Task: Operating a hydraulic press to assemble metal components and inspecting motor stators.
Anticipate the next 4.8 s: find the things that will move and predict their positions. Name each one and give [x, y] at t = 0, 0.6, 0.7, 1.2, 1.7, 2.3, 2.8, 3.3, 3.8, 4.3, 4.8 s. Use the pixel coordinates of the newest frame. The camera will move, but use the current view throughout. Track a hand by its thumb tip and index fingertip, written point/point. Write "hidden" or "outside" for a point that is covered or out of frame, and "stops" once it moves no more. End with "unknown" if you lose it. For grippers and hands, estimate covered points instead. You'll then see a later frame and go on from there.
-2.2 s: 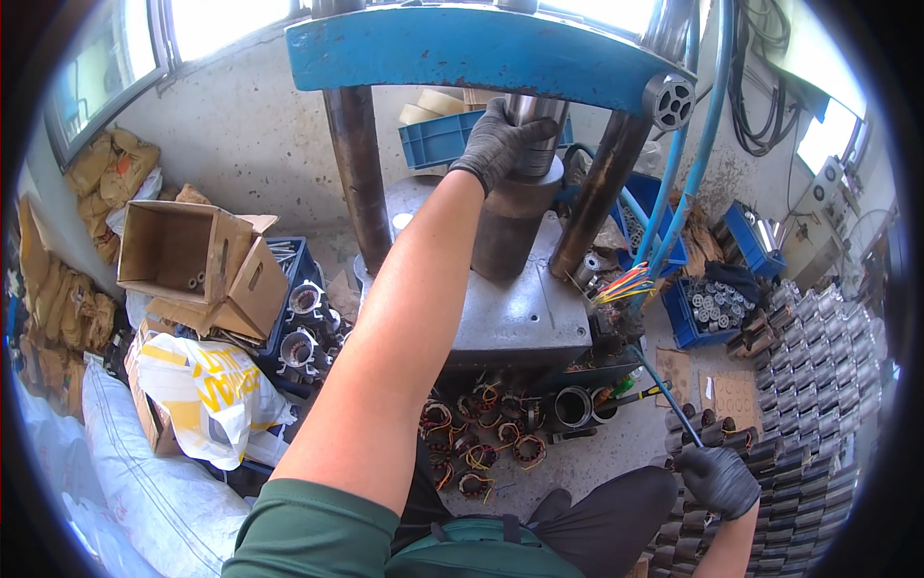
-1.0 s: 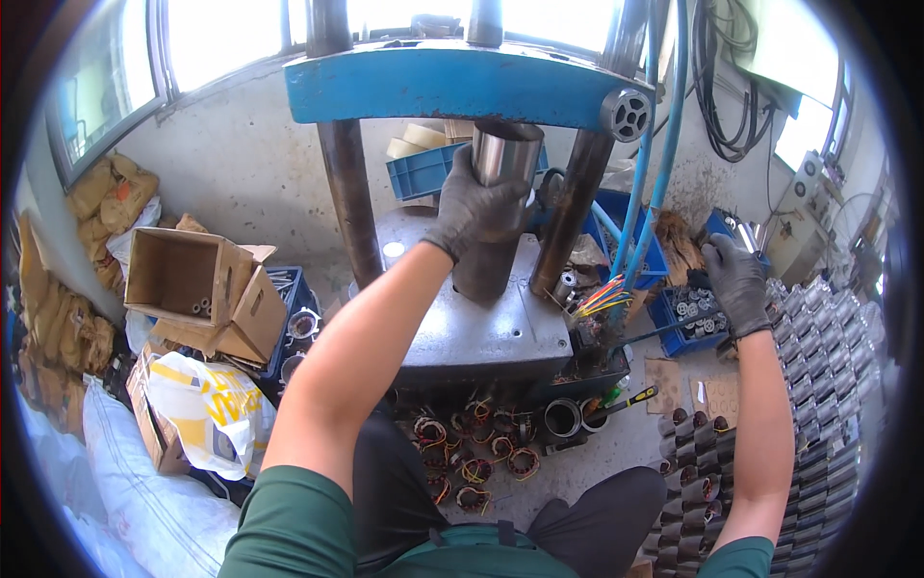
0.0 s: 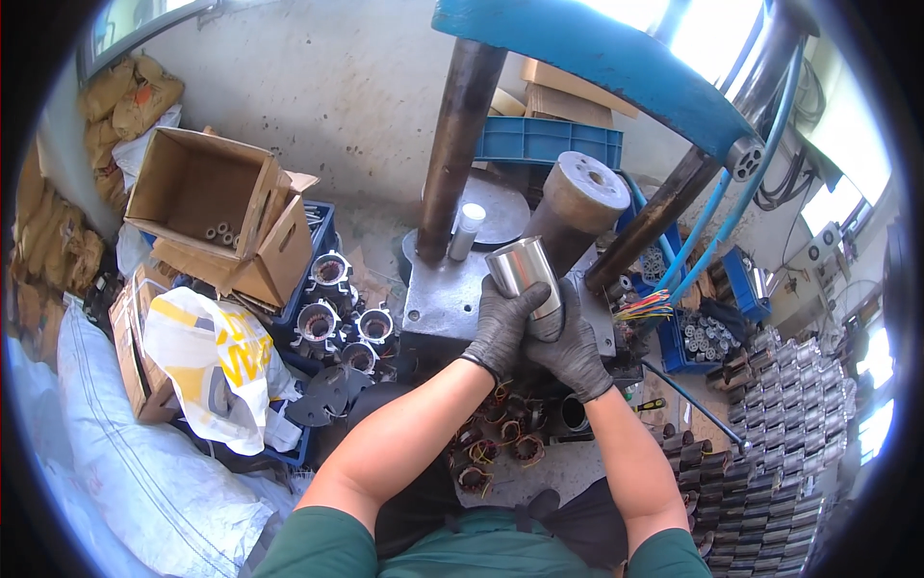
shiny steel stator housing: [521, 275] [469, 220] [482, 230] [531, 253] [597, 371] [689, 502] hidden hidden hidden hidden hidden
dark steel pressing sleeve: [544, 319] [556, 328] [599, 273] [612, 160] [605, 159] [605, 159] [605, 159] hidden hidden hidden hidden
empty white woven sack with red print: hidden hidden hidden hidden hidden hidden hidden [281, 543] [289, 564] [293, 568] outside
left hand: [547, 284]/[519, 264] [465, 233]/[470, 211] [480, 238]/[483, 221] [556, 279]/[522, 234] [571, 376]/[588, 349] [541, 388]/[551, 377] [378, 338]/[387, 322] [369, 524]/[359, 506] [350, 565]/[352, 565] [302, 531]/[303, 532] outside
right hand: [517, 339]/[561, 280] [552, 369]/[570, 294] [585, 310]/[605, 247] [591, 178]/[627, 162] [610, 384]/[601, 377] [692, 501]/[684, 503] [679, 516]/[689, 507] [653, 430]/[646, 422] [605, 443]/[597, 434] [601, 439]/[593, 429] [591, 416]/[583, 402]

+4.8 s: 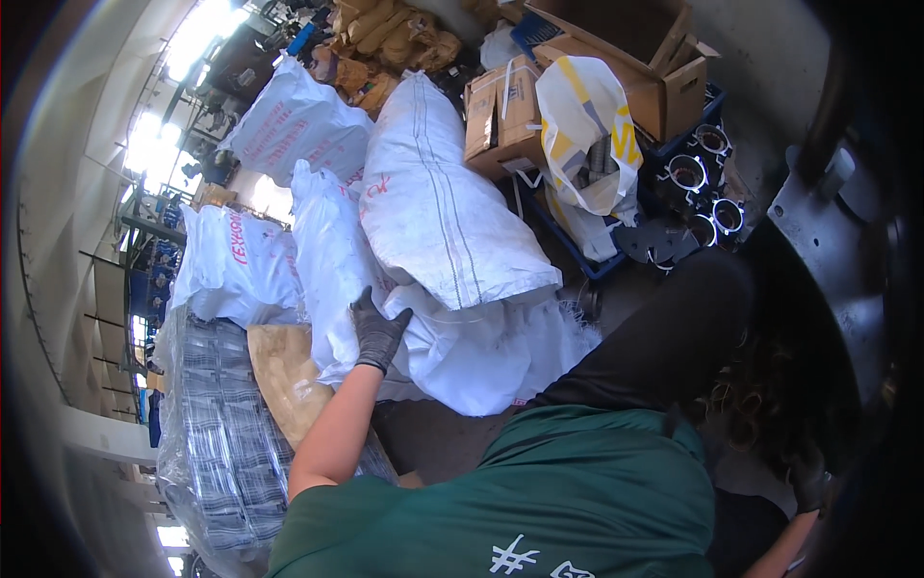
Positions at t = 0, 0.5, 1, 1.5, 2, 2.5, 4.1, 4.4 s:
empty white woven sack with red print: [484, 354] [562, 314] [640, 279] [639, 245] [682, 225] [689, 231] [722, 248] [736, 243]
white and yellow plastic bag: [588, 137] [588, 137] [588, 137] [588, 137] [588, 137] [588, 137] [626, 182] [620, 182]
left hand: [407, 312]/[367, 287] [579, 276]/[578, 243] [564, 337]/[542, 284] [515, 253]/[517, 239] [577, 283]/[551, 223] [555, 277]/[547, 259] [622, 262]/[623, 249] [614, 248]/[617, 236]
right hand: [795, 459]/[802, 441] [804, 383]/[828, 334] [727, 204]/[748, 192] [724, 201]/[742, 173] [802, 137]/[807, 107] unknown

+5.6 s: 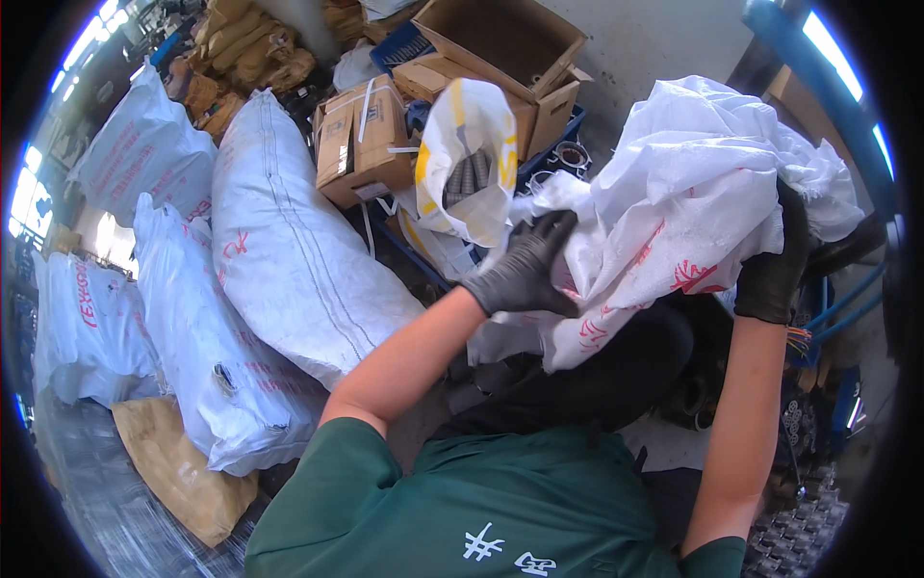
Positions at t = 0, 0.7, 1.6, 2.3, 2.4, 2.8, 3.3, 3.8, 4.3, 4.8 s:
empty white woven sack with red print: [679, 210] [620, 139] [546, 95] [190, 101] [161, 94] [364, 94] [376, 123] stops
crumpled grey wrapping paper: hidden hidden hidden hidden [489, 266] [489, 266] [478, 277] [470, 286] [464, 293] [472, 290]
left hand: [568, 298]/[561, 209] [628, 171]/[612, 135] [368, 353]/[368, 343] [240, 129]/[250, 113] [213, 102]/[208, 97] [360, 180]/[348, 153] [516, 314]/[522, 287] [498, 314]/[498, 287] [502, 319]/[496, 296] [496, 304]/[496, 282]
right hand: [769, 201]/[765, 172] [647, 210]/[623, 191] [628, 141]/[585, 118] [513, 246]/[502, 213] [579, 233]/[568, 203] [751, 324]/[746, 299] [763, 438]/[762, 426] [739, 439]/[737, 429] [681, 286]/[669, 267] [560, 275]/[558, 268]

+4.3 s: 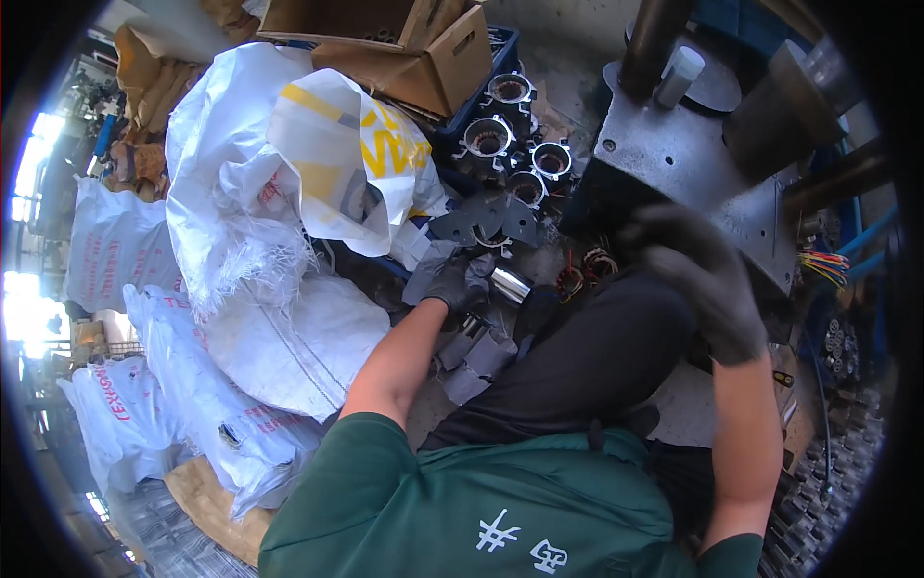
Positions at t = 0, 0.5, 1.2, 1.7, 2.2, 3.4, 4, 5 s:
crumpled grey wrapping paper: [440, 272] [443, 270] [521, 188] [522, 204] [507, 252] [522, 207] [510, 236] [529, 170]
grey wrapping paper scrap: [479, 367] [479, 367] [479, 367] [479, 367] [479, 367] [482, 327] hidden hidden
left hand: [485, 291]/[475, 266] [470, 281]/[466, 255] [470, 323]/[461, 303] [448, 321]/[448, 304] [473, 238]/[469, 217] [474, 298]/[475, 287] [473, 229]/[467, 207] [438, 353]/[427, 344]
right hand: [657, 257]/[640, 223] [512, 248]/[513, 236] [538, 169]/[548, 151] [525, 153]/[536, 148] [489, 245]/[493, 206] [513, 192]/[527, 174] [506, 210]/[507, 193] [580, 148]/[562, 128]

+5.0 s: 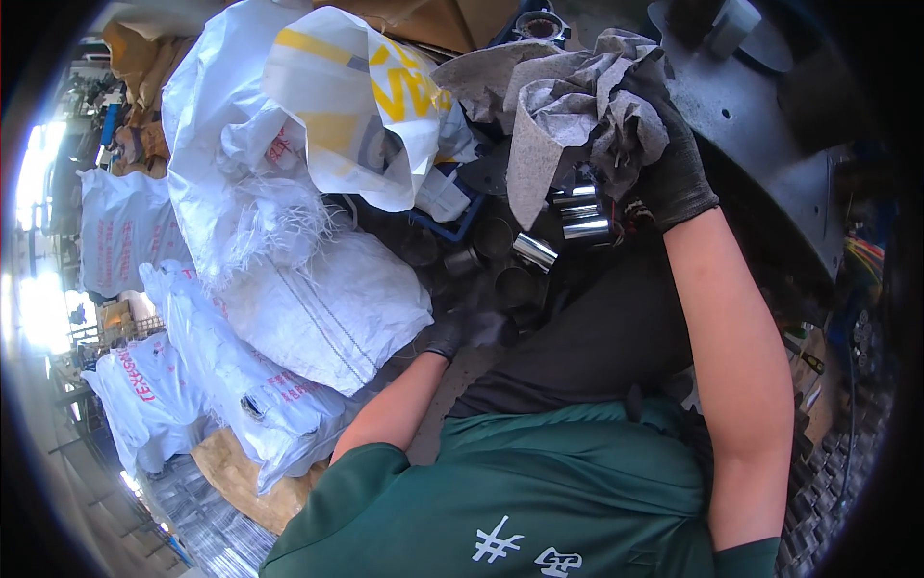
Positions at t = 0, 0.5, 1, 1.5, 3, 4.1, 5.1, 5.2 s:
crumpled grey wrapping paper: [570, 113] [560, 116] [555, 118] [546, 180] [509, 120] [511, 117] [509, 155] [500, 180]
left hand: [468, 308]/[458, 299] [460, 336]/[456, 327] [462, 328]/[455, 318] [467, 203]/[489, 176] [404, 289]/[398, 281] [407, 259]/[398, 259] [412, 204]/[411, 188] [450, 183]/[452, 157]
right hand: [630, 91]/[607, 68] [623, 88]/[595, 71] [610, 89]/[585, 74] [572, 135]/[546, 115] [535, 127]/[520, 99] [522, 117]/[523, 94] [514, 142]/[491, 121] [512, 166]/[482, 145]

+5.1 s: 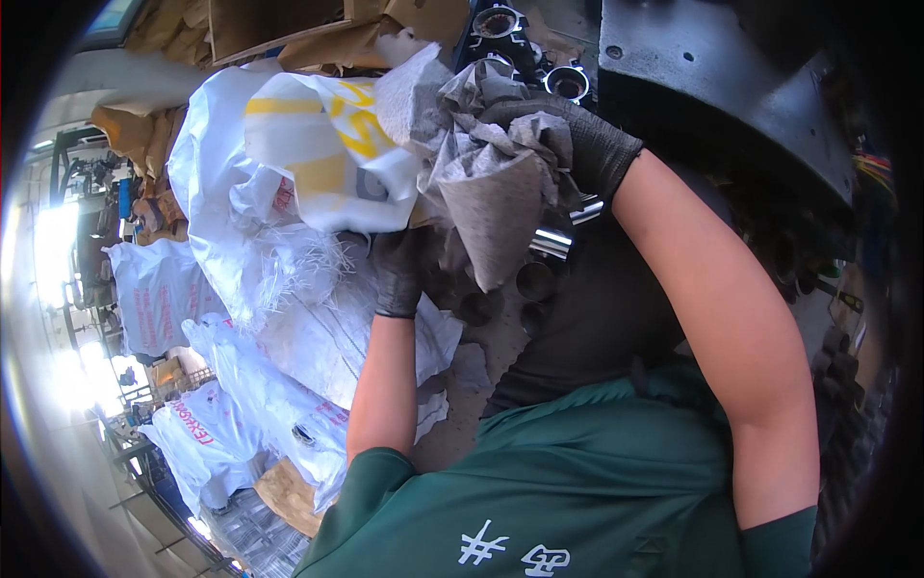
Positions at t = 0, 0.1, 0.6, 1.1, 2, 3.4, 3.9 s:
crumpled grey wrapping paper: [484, 159] [482, 184] [514, 134] [519, 127] [519, 143] [428, 306] [436, 373]
left hand: [416, 223]/[413, 208] [438, 198]/[438, 172] [452, 238]/[449, 239] [414, 248]/[416, 246] [414, 233]/[406, 233] [447, 305]/[426, 273] [434, 353]/[418, 332]
right hand: [484, 145]/[459, 131] [484, 170]/[453, 156] [507, 110]/[510, 80] [521, 103]/[502, 77] [524, 106]/[502, 92] [441, 281]/[433, 260] [412, 331]/[383, 286]

